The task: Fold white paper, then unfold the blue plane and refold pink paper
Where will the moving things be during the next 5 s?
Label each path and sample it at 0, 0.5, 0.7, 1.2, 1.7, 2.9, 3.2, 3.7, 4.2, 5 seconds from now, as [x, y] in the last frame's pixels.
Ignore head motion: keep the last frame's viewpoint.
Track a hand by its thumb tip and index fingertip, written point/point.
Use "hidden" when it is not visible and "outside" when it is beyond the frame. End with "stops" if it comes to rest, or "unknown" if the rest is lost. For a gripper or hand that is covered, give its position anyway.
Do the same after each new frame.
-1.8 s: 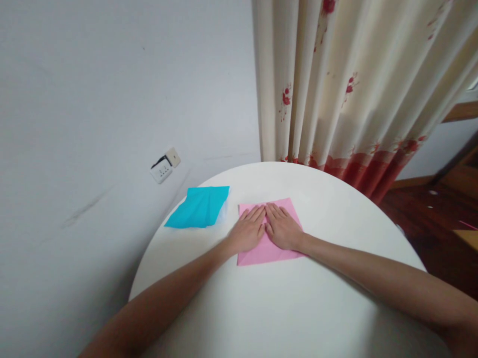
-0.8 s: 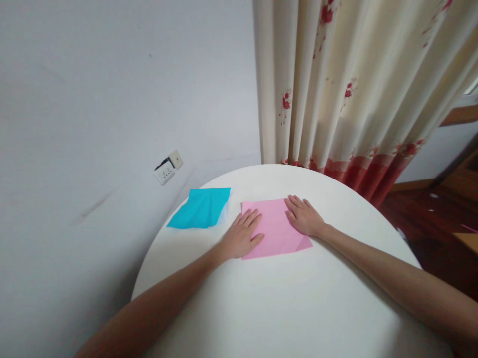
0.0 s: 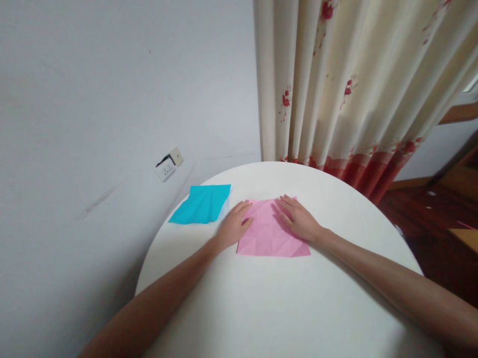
pink paper sheet: [272, 229] [273, 227] [274, 223] [274, 215] [272, 211] [272, 226] [269, 230] [269, 231] [266, 229] [270, 230]
left hand: [252, 217]/[254, 204] [251, 220]/[246, 205] [251, 219]/[246, 200] [250, 213]/[247, 204] [246, 208]/[240, 195] [250, 219]/[252, 211] [265, 240]/[271, 223] [273, 241]/[275, 220] [259, 228]/[260, 212] [271, 239]/[274, 218]
right hand: [281, 214]/[276, 202] [290, 211]/[291, 209] [293, 205]/[297, 210] [295, 198]/[296, 200] [292, 205]/[287, 206] [290, 212]/[286, 211] [282, 219]/[277, 217] [274, 233]/[264, 212] [270, 232]/[272, 212] [270, 228]/[271, 212]

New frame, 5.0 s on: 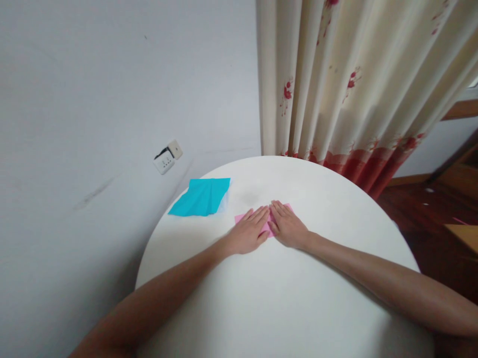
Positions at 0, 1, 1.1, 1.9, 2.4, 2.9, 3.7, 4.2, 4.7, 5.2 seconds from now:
left hand: [269, 232]/[273, 212] [271, 235]/[273, 214] [271, 234]/[272, 213] [255, 217]/[254, 203] [268, 227]/[270, 209] [269, 229]/[270, 211] [267, 229]/[270, 211] [268, 230]/[272, 212] [268, 232]/[274, 218] [266, 226]/[265, 208]

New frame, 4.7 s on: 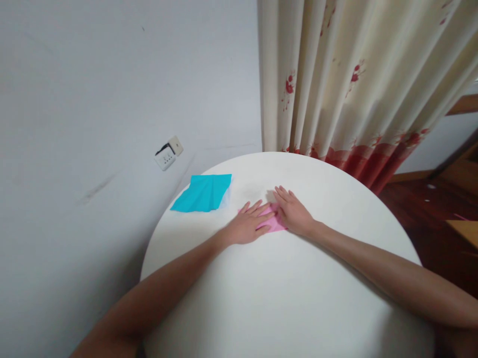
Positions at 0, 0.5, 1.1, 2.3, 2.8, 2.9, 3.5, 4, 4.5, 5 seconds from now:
pink paper sheet: [270, 219] [267, 215] [262, 220] [273, 220] [268, 217] [267, 218] [271, 218] [263, 226] stops
left hand: [270, 227]/[275, 213] [267, 221]/[266, 204] [255, 211]/[260, 200] [268, 224]/[274, 211] [265, 218]/[263, 201] [262, 215]/[258, 200] [267, 220]/[272, 207] [263, 214]/[266, 212] [258, 210]/[263, 205] [256, 205]/[259, 203]
right hand: [279, 207]/[273, 193] [270, 221]/[269, 201] unknown

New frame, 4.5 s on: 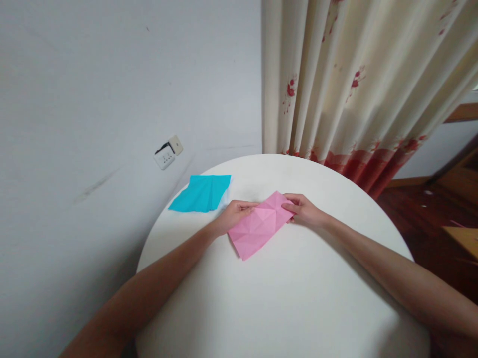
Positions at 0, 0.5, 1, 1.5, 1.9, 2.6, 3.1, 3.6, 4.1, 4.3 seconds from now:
pink paper sheet: [261, 225] [261, 223] [259, 228] [257, 240] [257, 246] [263, 233] [266, 248] [269, 249] [269, 222] [270, 217]
left hand: [257, 211]/[262, 206] [255, 206]/[258, 204] [256, 208]/[260, 204] [265, 220]/[265, 221] [267, 224]/[264, 226] [262, 213]/[261, 217] [271, 219]/[269, 229] [272, 221]/[270, 230] [266, 208]/[267, 213] [263, 206]/[262, 196]
right hand: [282, 206]/[277, 207] [282, 204]/[278, 203] [288, 207]/[280, 208] [273, 219]/[275, 218] [275, 217]/[280, 222] [278, 199]/[275, 208] [266, 214]/[269, 220] [285, 189]/[279, 199] [274, 203]/[284, 214] [277, 199]/[286, 211]

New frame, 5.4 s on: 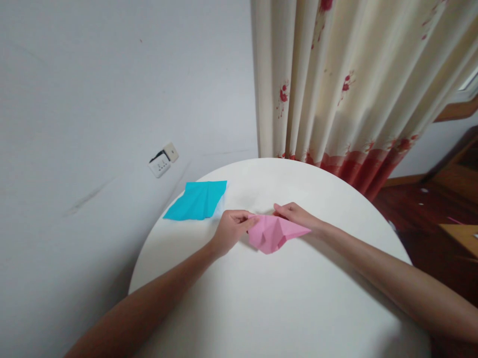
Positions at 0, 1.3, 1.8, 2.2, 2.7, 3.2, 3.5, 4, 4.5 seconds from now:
pink paper sheet: [273, 232] [264, 244] [257, 237] [251, 223] [263, 242] [260, 244] [259, 242] [253, 225] [251, 216]
left hand: [260, 219]/[257, 226] [262, 223]/[258, 232] [255, 212]/[252, 225] [243, 204]/[243, 214] [258, 216]/[252, 231] [260, 216]/[252, 231] [263, 220]/[257, 232] [249, 208]/[248, 217] [244, 202]/[247, 205]
right hand: [273, 205]/[277, 226] [277, 210]/[278, 228] [266, 223]/[280, 233] [280, 212]/[289, 223] [275, 209]/[273, 222] [266, 229]/[279, 237] [266, 228]/[279, 235] [276, 209]/[283, 221] [266, 218]/[262, 226]

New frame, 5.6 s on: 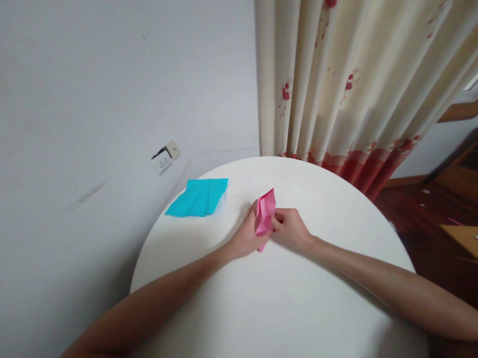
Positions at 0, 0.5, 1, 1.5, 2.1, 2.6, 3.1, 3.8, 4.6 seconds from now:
pink paper sheet: [264, 217] [264, 223] [268, 225] [263, 215] [261, 227] [264, 229] [267, 221] [263, 211] [260, 221]
left hand: [270, 232]/[267, 203] [258, 214]/[260, 202] [261, 218]/[262, 201] [253, 218]/[259, 202] [257, 213]/[260, 218] [265, 221]/[266, 218] [264, 220]/[268, 221] [267, 225]/[265, 214] [264, 218]/[263, 213]
right hand: [270, 218]/[272, 228] [273, 219]/[268, 220] [277, 216]/[269, 217] [280, 212]/[268, 206] [276, 218]/[265, 203] [269, 217]/[275, 223] [275, 205]/[279, 218] [268, 217]/[270, 226] [265, 230]/[271, 235]

